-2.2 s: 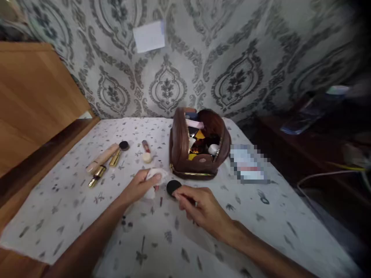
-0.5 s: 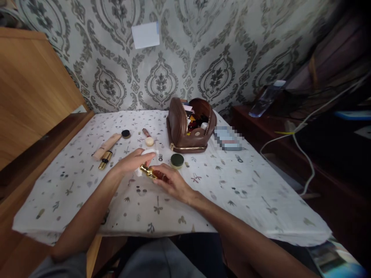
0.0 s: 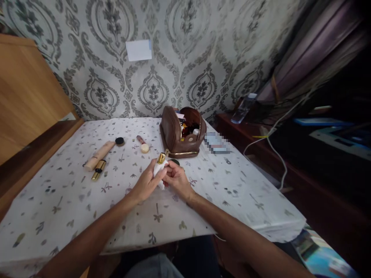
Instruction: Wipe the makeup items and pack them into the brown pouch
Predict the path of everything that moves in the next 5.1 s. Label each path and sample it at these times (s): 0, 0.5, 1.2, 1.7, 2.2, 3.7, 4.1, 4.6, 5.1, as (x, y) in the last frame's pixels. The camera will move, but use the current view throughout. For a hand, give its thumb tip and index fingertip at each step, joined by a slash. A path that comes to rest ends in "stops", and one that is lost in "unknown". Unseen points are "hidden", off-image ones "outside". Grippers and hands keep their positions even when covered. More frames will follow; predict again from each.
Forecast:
white wipe: (159, 171) (156, 173) (153, 177) (150, 171) (162, 168) (190, 150) (190, 155) stops
shiny gold cosmetic tube: (161, 160) (159, 161) (160, 169) (165, 169) (180, 163) (206, 115) (200, 121) (192, 128) (186, 135)
left hand: (166, 168)/(166, 165) (164, 168)/(163, 166) (162, 173)/(160, 168) (157, 161)/(153, 172) (171, 154)/(167, 170) (175, 148)/(194, 135) (184, 157)/(188, 142) (180, 153)/(191, 139) (178, 154)/(194, 138)
right hand: (158, 174)/(161, 168) (164, 172)/(163, 158) (168, 163)/(170, 171) (168, 168)/(167, 170) (185, 169)/(182, 163) (206, 116)/(204, 112) (201, 119)/(198, 120) (194, 131)/(196, 130) (188, 137)/(188, 136)

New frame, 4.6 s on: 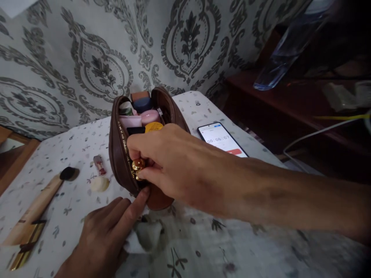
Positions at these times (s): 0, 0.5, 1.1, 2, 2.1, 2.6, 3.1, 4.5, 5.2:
white wipe: (143, 236) (141, 240) (142, 238) (141, 237) (141, 237) (130, 253) (89, 235) (98, 274) outside
shiny gold cosmetic tube: (138, 165) (138, 175) stops
gold bottle with black bands: (27, 246) (27, 246) (27, 246) (27, 246) (27, 246) (27, 246) (27, 246) (122, 258) (104, 233)
left hand: (130, 221)/(146, 188) (124, 224)/(148, 189) (122, 225)/(144, 190) (116, 235)/(143, 191) (116, 233)/(142, 191) (118, 230)/(130, 197) (84, 238)/(96, 220) outside/(86, 277) outside
right hand: (148, 168)/(146, 173) (143, 179)/(137, 183) (140, 177)/(136, 182) (152, 188)/(165, 192) (156, 189)/(166, 193) (161, 152)/(160, 165) (149, 248)/(118, 275) outside outside

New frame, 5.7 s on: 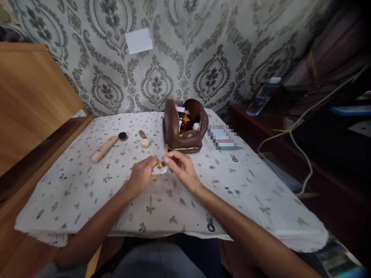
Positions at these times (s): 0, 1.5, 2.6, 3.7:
white wipe: (158, 170) (188, 146) (186, 149) (178, 143)
gold bottle with black bands: (160, 165) (214, 123) (195, 135) (192, 148)
left hand: (163, 167)/(158, 168) (195, 138)/(193, 131) (185, 149)/(193, 141) (189, 140)/(188, 138)
right hand: (163, 159)/(164, 163) (229, 113)/(228, 114) (201, 120)/(201, 121) (203, 136)/(203, 133)

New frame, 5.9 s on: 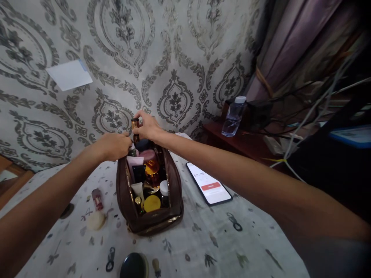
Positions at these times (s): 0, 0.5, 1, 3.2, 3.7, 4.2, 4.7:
white wipe: hidden hidden (130, 148) (68, 215) outside hidden hidden
cream jar with dark green lid: (134, 266) (134, 266) (134, 266) (134, 266) (134, 266) (134, 266) (142, 274)
right hand: (133, 131)/(133, 121) (132, 136)/(130, 129) (133, 144)/(131, 144) unknown

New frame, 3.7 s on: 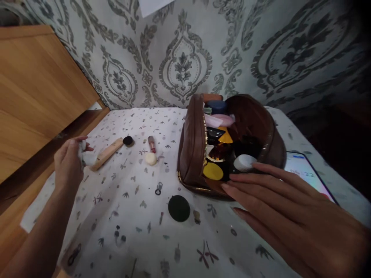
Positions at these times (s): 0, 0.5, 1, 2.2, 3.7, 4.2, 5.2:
white wipe: (86, 155) hidden hidden (167, 237) hidden hidden hidden
cream jar with dark green lid: (179, 208) (179, 208) (185, 216) (218, 203) (215, 155) (220, 156) (219, 158)
left hand: (83, 139)/(91, 139) (163, 208)/(178, 190) (181, 215)/(192, 199) (179, 201)/(191, 199) (201, 197)/(209, 183) (202, 199)/(211, 184) (154, 160)/(158, 155)

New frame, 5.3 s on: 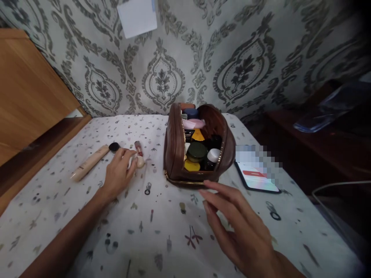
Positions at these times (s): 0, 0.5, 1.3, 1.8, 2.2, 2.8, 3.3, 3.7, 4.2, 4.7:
white wipe: hidden hidden (161, 217) (150, 212) (161, 216) (156, 203) (152, 216) (171, 206) (183, 195) (191, 190)
small jar with black lid: (114, 148) (113, 147) (168, 207) (158, 217) (168, 203) (166, 215) (160, 217) (196, 202) (230, 167) (204, 164)
left hand: (137, 159)/(138, 154) (117, 146)/(117, 145) (170, 214)/(172, 199) (159, 189)/(160, 200) (164, 209)/(171, 189) (165, 205)/(167, 201) (159, 196)/(160, 210) (179, 191)/(183, 171) (180, 195)/(195, 175) (183, 182)/(189, 184)
right hand: (210, 206)/(199, 191) (173, 218)/(160, 215) (168, 213)/(159, 205) (152, 245)/(160, 212) (163, 219)/(169, 197) (167, 221)/(157, 208) (165, 229)/(155, 211) (186, 211)/(197, 190) (216, 172)/(226, 156) (200, 170)/(197, 159)

